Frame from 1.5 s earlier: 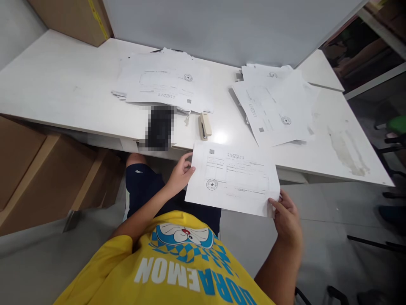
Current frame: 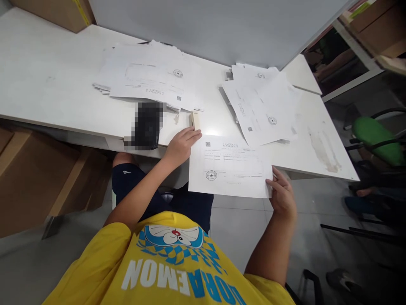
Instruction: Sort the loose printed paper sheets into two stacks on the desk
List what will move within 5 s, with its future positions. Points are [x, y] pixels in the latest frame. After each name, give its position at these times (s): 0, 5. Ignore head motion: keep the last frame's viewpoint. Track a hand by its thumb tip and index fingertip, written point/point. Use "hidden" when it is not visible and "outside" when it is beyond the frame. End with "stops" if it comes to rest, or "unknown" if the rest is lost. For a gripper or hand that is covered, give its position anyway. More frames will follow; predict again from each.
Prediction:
left hand: [188, 140]/[202, 136] [115, 130]/[119, 127]

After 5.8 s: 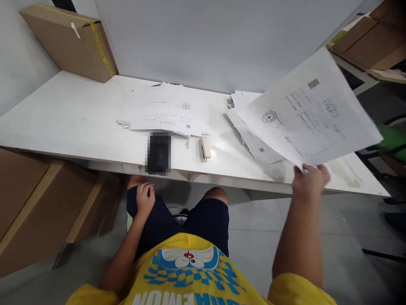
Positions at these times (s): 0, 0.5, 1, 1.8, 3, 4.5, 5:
stamped invoice sheets: [303, 146] [277, 133] stops
printed sheets with black-smudged edge: [165, 110] [165, 110] [165, 110] [164, 113] [162, 111] [159, 106] [155, 129]
left hand: [151, 187]/[155, 186] [144, 134]/[148, 124] [141, 126]/[147, 124] [134, 120]/[139, 121] [141, 124]/[144, 126] [108, 116]/[101, 110] [113, 123]/[112, 117]

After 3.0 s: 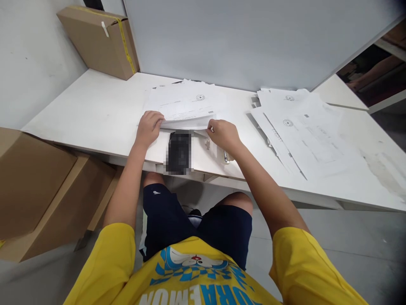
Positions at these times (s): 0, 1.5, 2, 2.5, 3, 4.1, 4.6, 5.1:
printed sheets with black-smudged edge: [184, 107] [184, 101] [177, 125] [165, 123] [165, 110] [209, 207] [230, 206] [256, 203]
left hand: [162, 119]/[165, 122] [132, 111]/[125, 104] [136, 117]/[134, 111] unknown
right hand: [210, 129]/[208, 130] [222, 113]/[222, 114] [220, 133]/[217, 133] [209, 137]/[211, 135] [207, 133]/[209, 131] [256, 211]/[252, 209] [271, 218]/[264, 210] [300, 221]/[296, 207]

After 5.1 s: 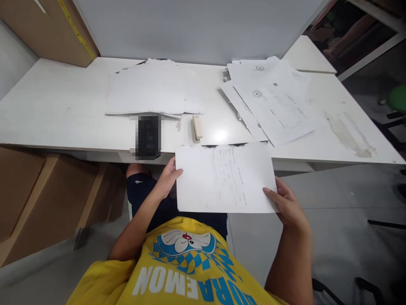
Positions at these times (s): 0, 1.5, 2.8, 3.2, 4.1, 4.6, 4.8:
printed sheets with black-smudged edge: [225, 178] [254, 168] [295, 159] [300, 134] [263, 94] [266, 93] [266, 88]
left hand: [185, 169]/[183, 156] [188, 145]/[204, 134] [188, 148]/[204, 137] [187, 151]/[202, 137] [188, 149]/[201, 136] [188, 148]/[201, 135] [187, 146]/[201, 127]
right hand: [264, 186]/[262, 175] [290, 181]/[297, 166] [315, 195]/[331, 177] [308, 172]/[327, 159] [261, 120]/[289, 120] [241, 112]/[243, 104] [243, 106]/[247, 97]

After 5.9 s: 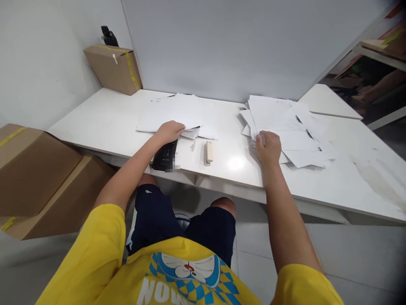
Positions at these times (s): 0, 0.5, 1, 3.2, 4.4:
blank white sheets: [170, 114] [171, 115] [171, 115] hidden [172, 185]
right hand: [258, 137]/[257, 132] [257, 137]/[255, 133] [258, 136]/[256, 133] [262, 134]/[258, 132] [208, 198]/[213, 193]

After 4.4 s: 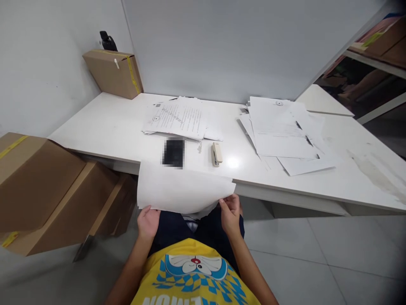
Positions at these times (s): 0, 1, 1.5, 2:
blank white sheets: [183, 188] [159, 218] [145, 248] [148, 240]
left hand: [150, 205]/[146, 192] [122, 214]/[130, 209] [120, 217]/[131, 220] [122, 209]/[131, 220]
right hand: [220, 199]/[223, 193] [188, 241]/[192, 243] [190, 235]/[194, 240] [203, 228]/[203, 231]

